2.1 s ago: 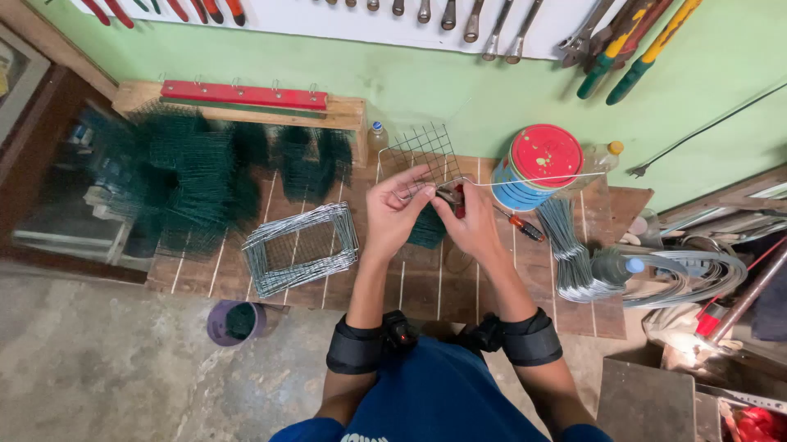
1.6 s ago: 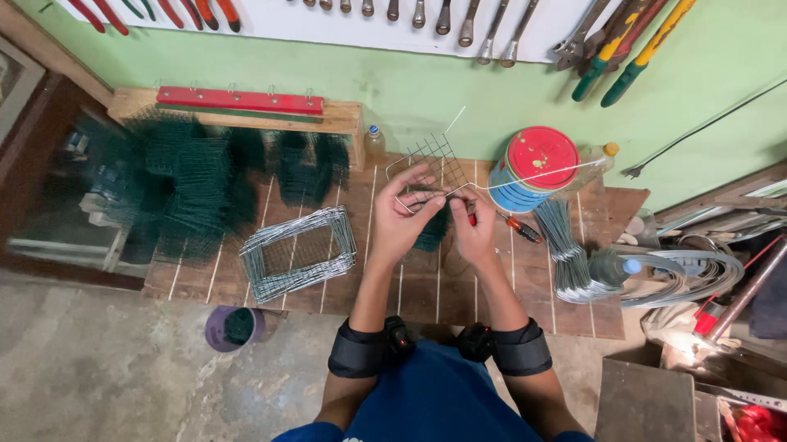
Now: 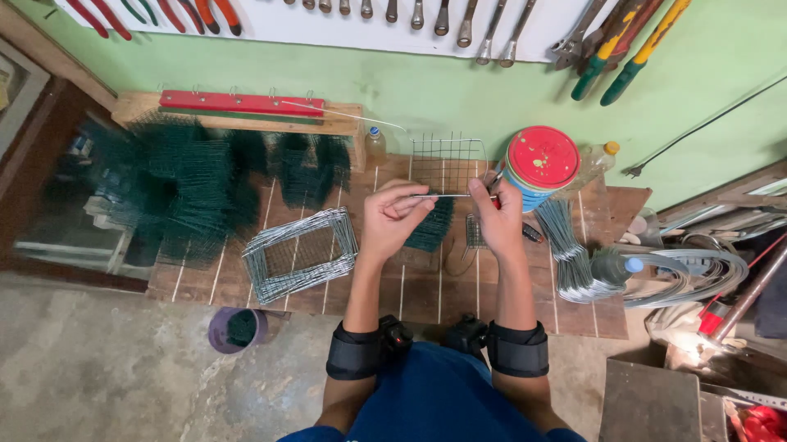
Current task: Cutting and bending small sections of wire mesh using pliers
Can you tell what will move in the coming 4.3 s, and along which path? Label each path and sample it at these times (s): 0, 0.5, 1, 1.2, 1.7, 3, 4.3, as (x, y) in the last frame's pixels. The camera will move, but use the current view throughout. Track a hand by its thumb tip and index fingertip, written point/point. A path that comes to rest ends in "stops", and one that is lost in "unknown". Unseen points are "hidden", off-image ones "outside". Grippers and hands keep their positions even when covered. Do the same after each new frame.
wire mesh piece with bent wire frame: (445, 166) (443, 170) (442, 173) (441, 176) (430, 177) (424, 164) (425, 164)
small red-handled pliers: (494, 190) (490, 201) (485, 202) (486, 202) (473, 205) (438, 211) (444, 213)
right hand: (473, 182)/(480, 200) (469, 187)/(474, 203) (464, 188)/(482, 207) (464, 190)/(473, 207) (458, 198)/(458, 204) (437, 204)/(431, 223) (435, 211)/(432, 220)

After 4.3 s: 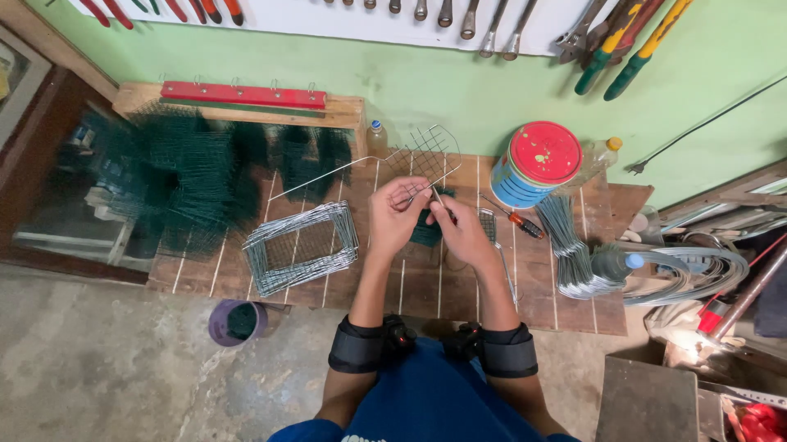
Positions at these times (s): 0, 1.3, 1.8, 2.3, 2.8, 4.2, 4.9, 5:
wire mesh piece with bent wire frame: (424, 158) (428, 161) (439, 166) (437, 158) (443, 170) stops
small red-handled pliers: (444, 207) (445, 207) (448, 207) (445, 208) (446, 228) (465, 209) stops
right hand: (435, 206)/(431, 215) (435, 205)/(444, 216) (439, 204)/(435, 219) (440, 201)/(439, 221) (444, 202)/(443, 227) (443, 213)/(453, 188) (441, 210)/(453, 210) (441, 210)/(453, 210)

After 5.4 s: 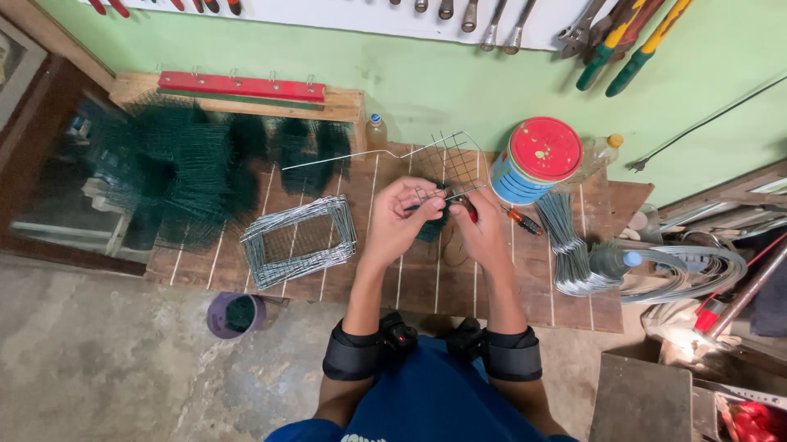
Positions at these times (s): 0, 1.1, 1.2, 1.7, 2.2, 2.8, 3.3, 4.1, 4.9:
wire mesh piece with bent wire frame: (444, 165) (443, 166) (442, 165) (440, 162) (430, 152) (442, 170) (438, 168) (455, 174) (519, 159)
small red-handled pliers: (466, 206) (463, 207) (462, 207) (452, 204) (450, 199) (463, 187) (460, 187) (503, 199) (556, 188)
left hand: (437, 204)/(434, 188) (435, 203)/(434, 189) (434, 202)/(431, 189) (427, 195)/(423, 193) (420, 190)/(414, 182) (423, 204)/(425, 186) (424, 202)/(418, 192) (443, 202)/(437, 194) (496, 193)/(499, 171)
right hand: (449, 206)/(456, 196) (444, 210)/(454, 199) (443, 208)/(453, 199) (440, 199)/(448, 208) (431, 202)/(446, 193) (441, 214)/(452, 196) (439, 212)/(454, 193) (486, 193)/(476, 188) (540, 179)/(532, 192)

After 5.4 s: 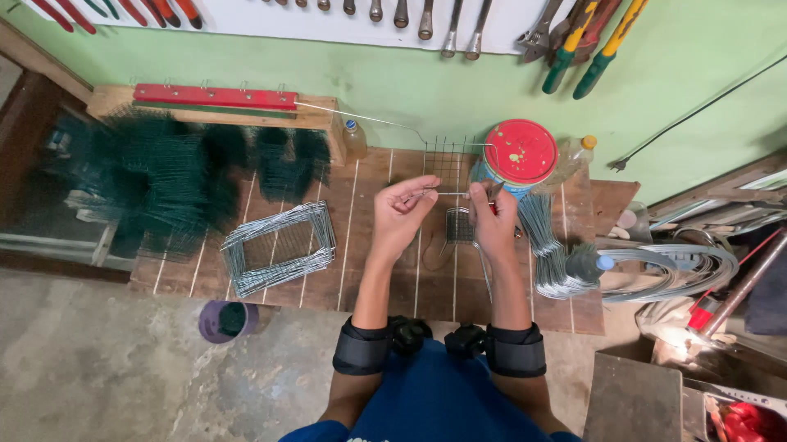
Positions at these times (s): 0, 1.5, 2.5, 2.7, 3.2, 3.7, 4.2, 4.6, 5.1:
wire mesh piece with bent wire frame: (453, 167) (438, 185) (439, 184) (441, 184) (445, 185) (450, 183) (472, 168) (450, 177) (435, 179)
small red-handled pliers: (494, 200) (477, 217) (477, 216) (479, 217) (482, 218) (488, 217) (503, 203) (483, 205) (465, 212)
left hand: (434, 195)/(434, 179) (425, 210)/(420, 195) (420, 209)/(420, 194) (420, 217)/(419, 193) (425, 210)/(426, 195) (427, 213)/(427, 189) (445, 217)/(402, 169) (444, 214)/(444, 189) (427, 203)/(423, 186)
right hand: (475, 185)/(471, 200) (459, 203)/(456, 217) (459, 202)/(455, 213) (461, 202)/(456, 214) (466, 204)/(460, 215) (472, 203)/(467, 219) (490, 193)/(484, 211) (469, 197)/(458, 212) (446, 200)/(439, 211)

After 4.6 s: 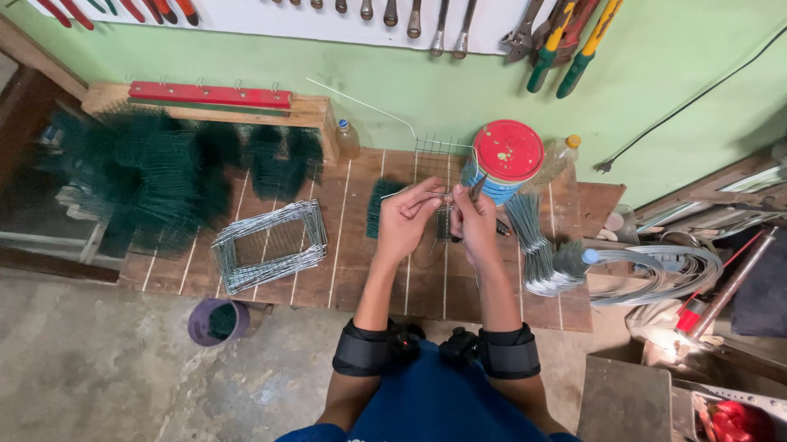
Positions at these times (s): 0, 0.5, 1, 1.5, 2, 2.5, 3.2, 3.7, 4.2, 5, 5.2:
wire mesh piece with bent wire frame: (443, 167) (428, 169) (421, 172) (413, 174) (416, 171) (432, 175) (444, 177) (438, 179) (442, 182) (432, 199) (418, 200)
small red-handled pliers: (475, 194) (457, 201) (451, 201) (446, 205) (458, 209) (474, 208) (478, 212) (470, 207) (495, 193) (482, 198) (471, 206)
left hand: (437, 203)/(436, 178) (421, 192)/(416, 177) (414, 197)/(411, 174) (410, 198)/(406, 178) (414, 195)/(409, 175) (422, 199)/(423, 178) (440, 204)/(444, 190) (429, 202)/(431, 187) (421, 207)/(425, 189) (414, 192)/(413, 176) (396, 184)/(390, 170)
right hand: (461, 186)/(450, 201) (439, 189)/(432, 201) (433, 190)/(428, 204) (427, 195)/(420, 204) (427, 208)/(437, 187) (435, 212)/(457, 180) (452, 205)/(454, 207) (446, 200)/(448, 204) (478, 187)/(467, 187) (462, 194)/(465, 179) (453, 208)/(456, 194)

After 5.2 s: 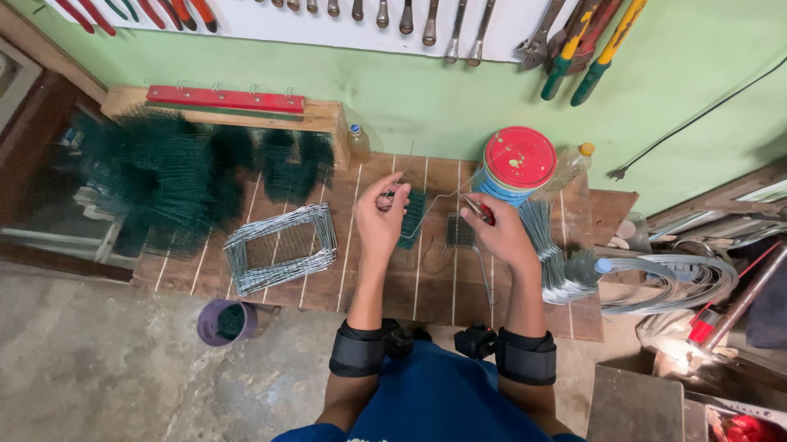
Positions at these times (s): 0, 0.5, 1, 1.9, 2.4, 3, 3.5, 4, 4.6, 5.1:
wire mesh piece with bent wire frame: (428, 204) (416, 211) (429, 196) (431, 193) (428, 189) (426, 188) (428, 186) (428, 185) (417, 193) (408, 192)
small red-handled pliers: (481, 211) (456, 213) (472, 202) (464, 210) (469, 210) (472, 213) (467, 212) (470, 211) (456, 221) (446, 218)
left hand: (406, 188)/(400, 174) (422, 200)/(410, 169) (420, 232)/(422, 195) (417, 214)/(418, 192) (414, 213)/(415, 187) (413, 209)/(414, 189) (412, 212)/(417, 197) (418, 218)/(421, 189) (408, 215)/(409, 196) (392, 214)/(393, 193)
right hand: (463, 213)/(466, 199) (435, 212)/(445, 200) (451, 199)/(457, 202) (434, 220)/(457, 206) (444, 217)/(452, 194) (446, 217)/(451, 196) (442, 213)/(462, 222) (446, 213)/(456, 220) (431, 222)/(439, 231) (421, 219)/(434, 227)

